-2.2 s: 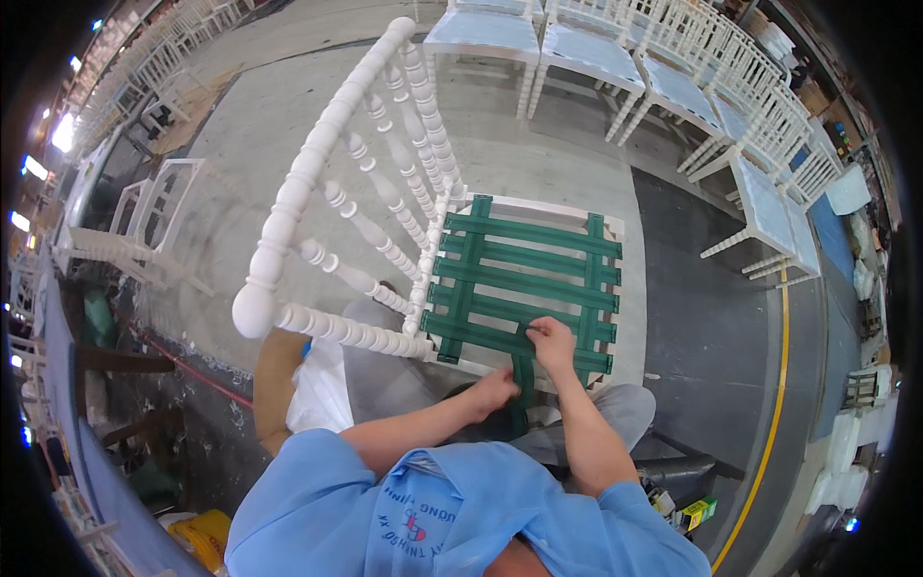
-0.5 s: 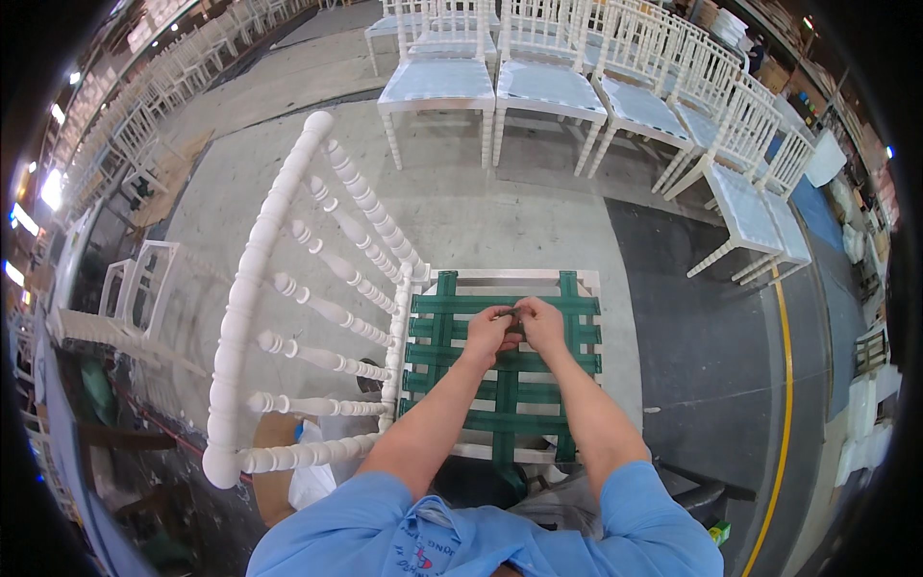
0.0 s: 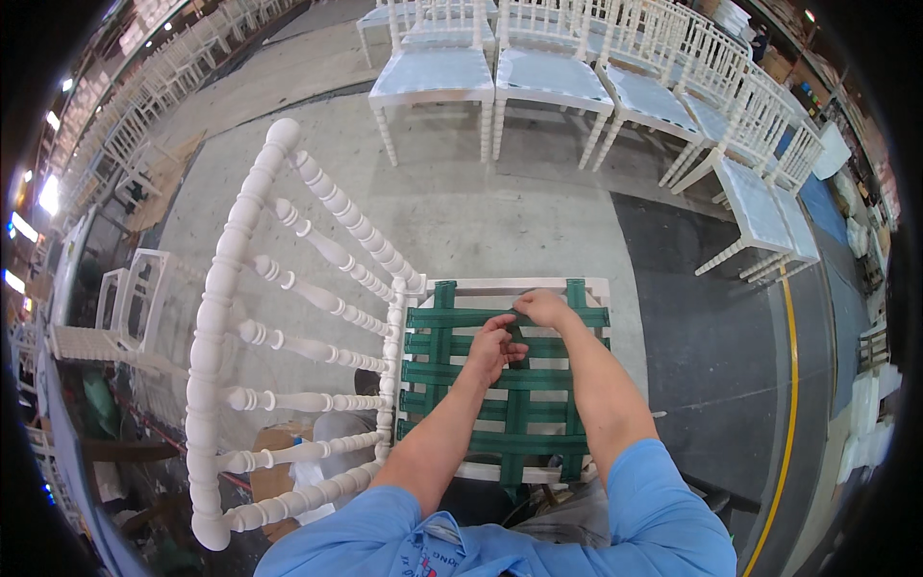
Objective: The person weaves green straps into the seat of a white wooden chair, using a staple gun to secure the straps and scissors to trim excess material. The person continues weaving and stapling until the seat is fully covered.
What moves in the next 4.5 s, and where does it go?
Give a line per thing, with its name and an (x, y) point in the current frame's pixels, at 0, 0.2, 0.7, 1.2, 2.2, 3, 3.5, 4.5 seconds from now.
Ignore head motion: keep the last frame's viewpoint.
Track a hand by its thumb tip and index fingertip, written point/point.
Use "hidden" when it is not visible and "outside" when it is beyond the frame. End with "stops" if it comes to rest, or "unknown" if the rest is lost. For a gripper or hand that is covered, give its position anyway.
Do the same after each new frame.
yellow pneumatic staple gun: (656, 574) (656, 574) (656, 574) (656, 574) (656, 574) (656, 574) (662, 571) (537, 304)
left hand: (509, 334)/(514, 316) (506, 333)/(512, 312) (498, 298)/(498, 279) (502, 286)/(506, 291) (504, 306)/(502, 286) (517, 306)/(508, 278) stops
right hand: (513, 306)/(516, 307) (507, 307)/(510, 308) (519, 280)/(519, 279) (522, 287)/(519, 284) (514, 278)/(515, 279) (689, 540)/(695, 538) (654, 560)/(671, 554) (528, 276)/(534, 285)

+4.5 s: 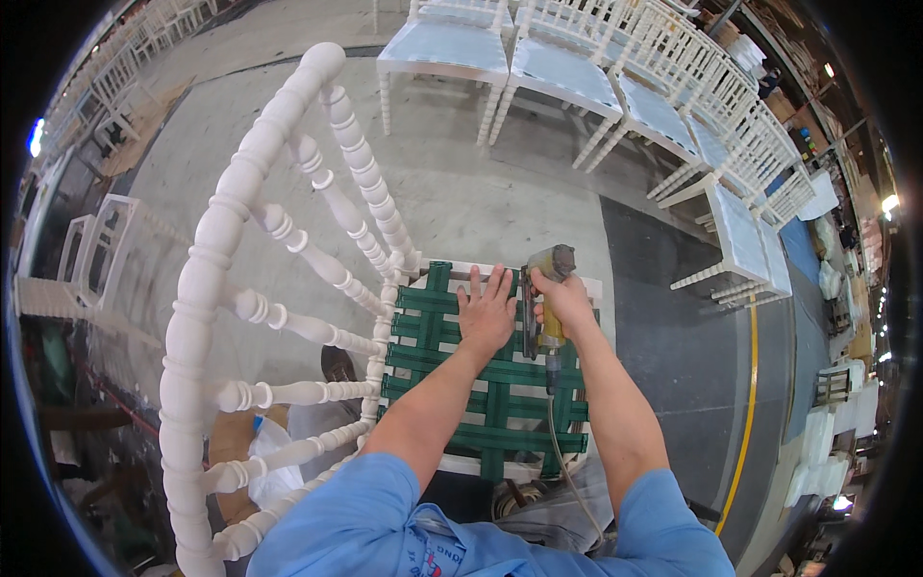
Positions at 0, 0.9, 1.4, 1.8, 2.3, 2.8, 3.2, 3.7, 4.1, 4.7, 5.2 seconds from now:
green webbing strap: (499, 392) (500, 391) (501, 389) (502, 394) (499, 386) (479, 381) (479, 381) (482, 404) (481, 417) (477, 437) (476, 425)
yellow pneumatic staple gun: (547, 300) (531, 296) (525, 296) (528, 299) (600, 352) (666, 575) (625, 558) (620, 568) stops
left hand: (513, 300)/(508, 268) (508, 297)/(502, 272) (504, 295)/(500, 276) (504, 296)/(497, 276) (508, 295)/(500, 268) (497, 313)/(493, 300) (463, 447)/(454, 452) (469, 409)/(464, 416) (486, 420)/(479, 419) (480, 472)/(474, 471) (468, 465)/(462, 449)
right hand: (532, 270)/(535, 279) (514, 268)/(520, 279) (509, 270)/(514, 282) (511, 273)/(518, 284) (591, 331)/(590, 329) (661, 562)/(663, 566) (634, 538)/(627, 540) (648, 555)/(654, 552) (632, 552)/(639, 545) (511, 472)/(507, 464) (461, 440)/(464, 451)

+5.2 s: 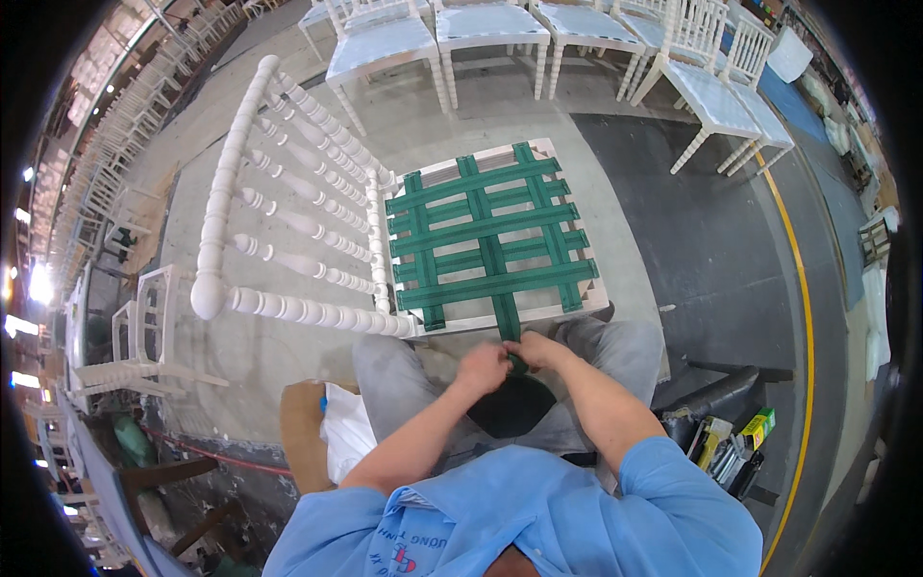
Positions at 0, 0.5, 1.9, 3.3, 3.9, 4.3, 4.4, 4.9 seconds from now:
green webbing strap: (508, 320) (505, 315) (502, 314) (508, 342) (500, 323) (484, 314) (491, 317) (506, 312)
yellow pneumatic staple gun: (711, 441) (711, 441) (711, 441) (711, 441) (711, 441) (706, 449) (710, 453) (723, 420)
left hand: (513, 363)/(504, 351) (514, 339)/(484, 330) (511, 333)/(489, 322) (498, 323)/(511, 324) (494, 308)/(508, 308) (491, 301)/(500, 299) (481, 303)/(493, 301) (505, 297)/(509, 297)
right hand: (503, 345)/(511, 359) (510, 358)/(517, 355) (525, 303)/(505, 300) (518, 294)/(502, 295) (513, 361)/(523, 374) (715, 428)/(720, 434) (705, 452)/(711, 454) (707, 424)/(720, 407)

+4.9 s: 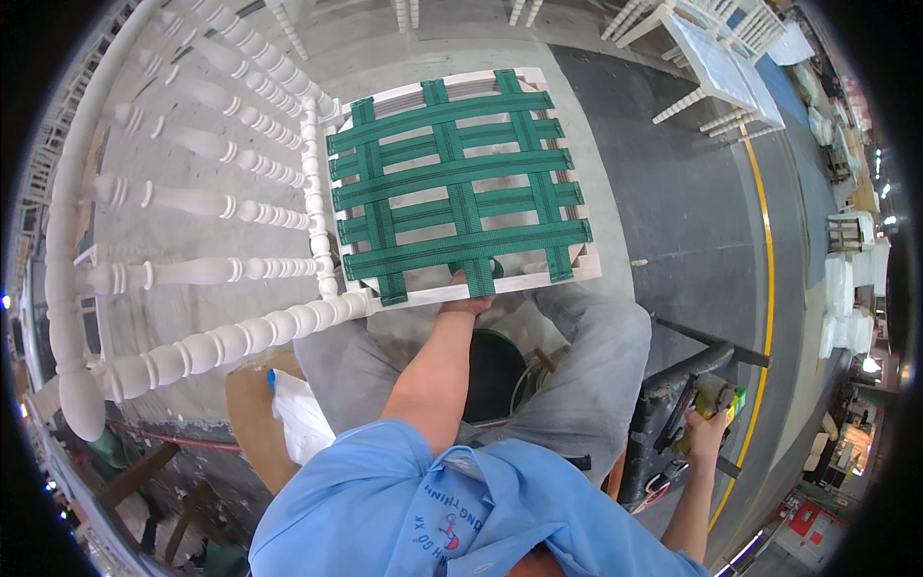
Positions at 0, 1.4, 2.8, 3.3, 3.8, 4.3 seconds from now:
green webbing strap: (477, 274) (499, 263) (475, 263) (478, 263) (475, 260) (460, 283)
yellow pneumatic staple gun: (705, 411) (520, 320) (539, 316) (532, 312) (519, 316) (708, 374)
left hand: (474, 253)/(479, 255) (486, 258)/(493, 255) (475, 240)/(486, 250) (476, 239)/(488, 250) (474, 244)/(488, 251) (470, 274)/(470, 272)
right hand: (689, 412)/(702, 395) (489, 308)/(500, 314) (506, 301)/(514, 307) (497, 301)/(510, 311) (483, 304)/(496, 307) (711, 366)/(709, 363)

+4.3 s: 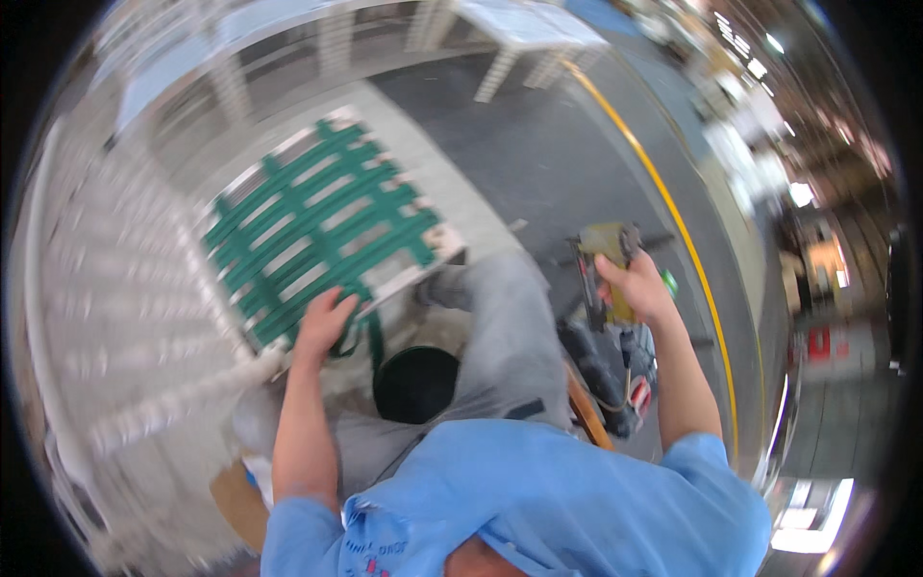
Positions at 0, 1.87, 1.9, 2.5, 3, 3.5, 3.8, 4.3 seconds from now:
green webbing strap: (350, 310) (342, 327) (342, 328) (340, 321) (351, 326) (367, 332) (382, 343) (378, 358)
yellow pneumatic staple gun: (609, 271) (609, 327) stops
red and white scissors: (639, 392) (438, 299) (432, 297) (393, 292) (569, 254) (656, 382) (648, 383) (640, 389)
left hand: (354, 298)/(355, 298) (327, 302)/(340, 297) (329, 303)/(340, 298) (330, 300)/(341, 295) (349, 329)/(345, 325) (362, 333)/(360, 332) (387, 342)/(384, 340) (362, 343)/(365, 341)
right hand: (595, 259)/(596, 259) (461, 307)/(452, 275) (450, 305)/(441, 276) (412, 301)/(396, 283) (543, 270)/(560, 251) (640, 381)/(652, 381) (638, 379)/(647, 375) (604, 280)/(606, 268)

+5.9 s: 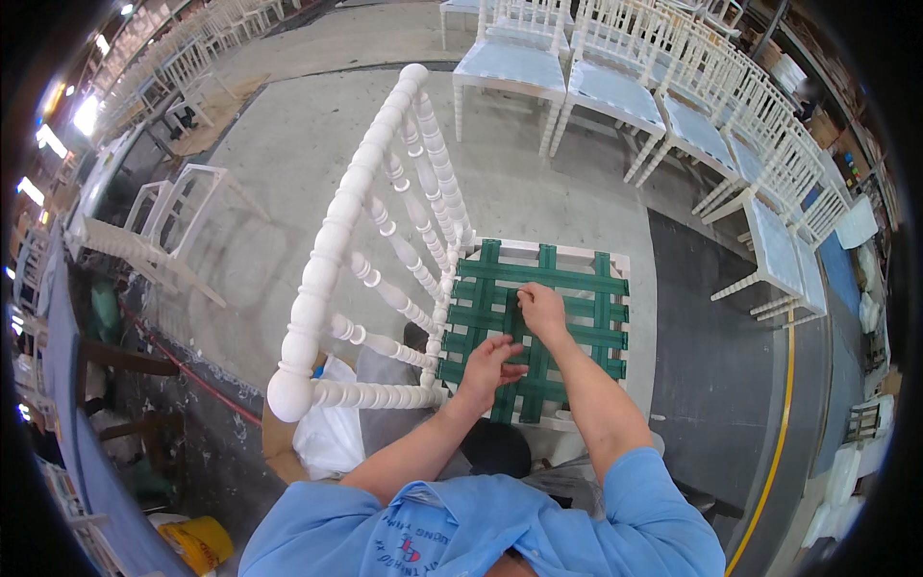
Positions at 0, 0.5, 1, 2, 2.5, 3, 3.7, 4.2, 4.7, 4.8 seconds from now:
green webbing strap: (509, 326) (509, 354) (509, 349) (507, 359) (513, 334) (513, 334) (514, 333) (510, 344) stops
left hand: (506, 347)/(506, 336) (491, 284)/(508, 283) (491, 279)/(508, 277) (510, 299)/(510, 295) (512, 269)/(508, 267) (512, 264)/(514, 271) (511, 268)/(508, 259) (520, 273)/(518, 253) stops
right hand: (519, 292)/(519, 293) (522, 296)/(523, 294) (515, 287)/(520, 292) (522, 272)/(527, 281) (529, 271)/(528, 272) (524, 272)/(527, 263) (523, 264)/(524, 261) (520, 244)/(523, 246) (621, 288)/(622, 281) (674, 359)/(674, 355)

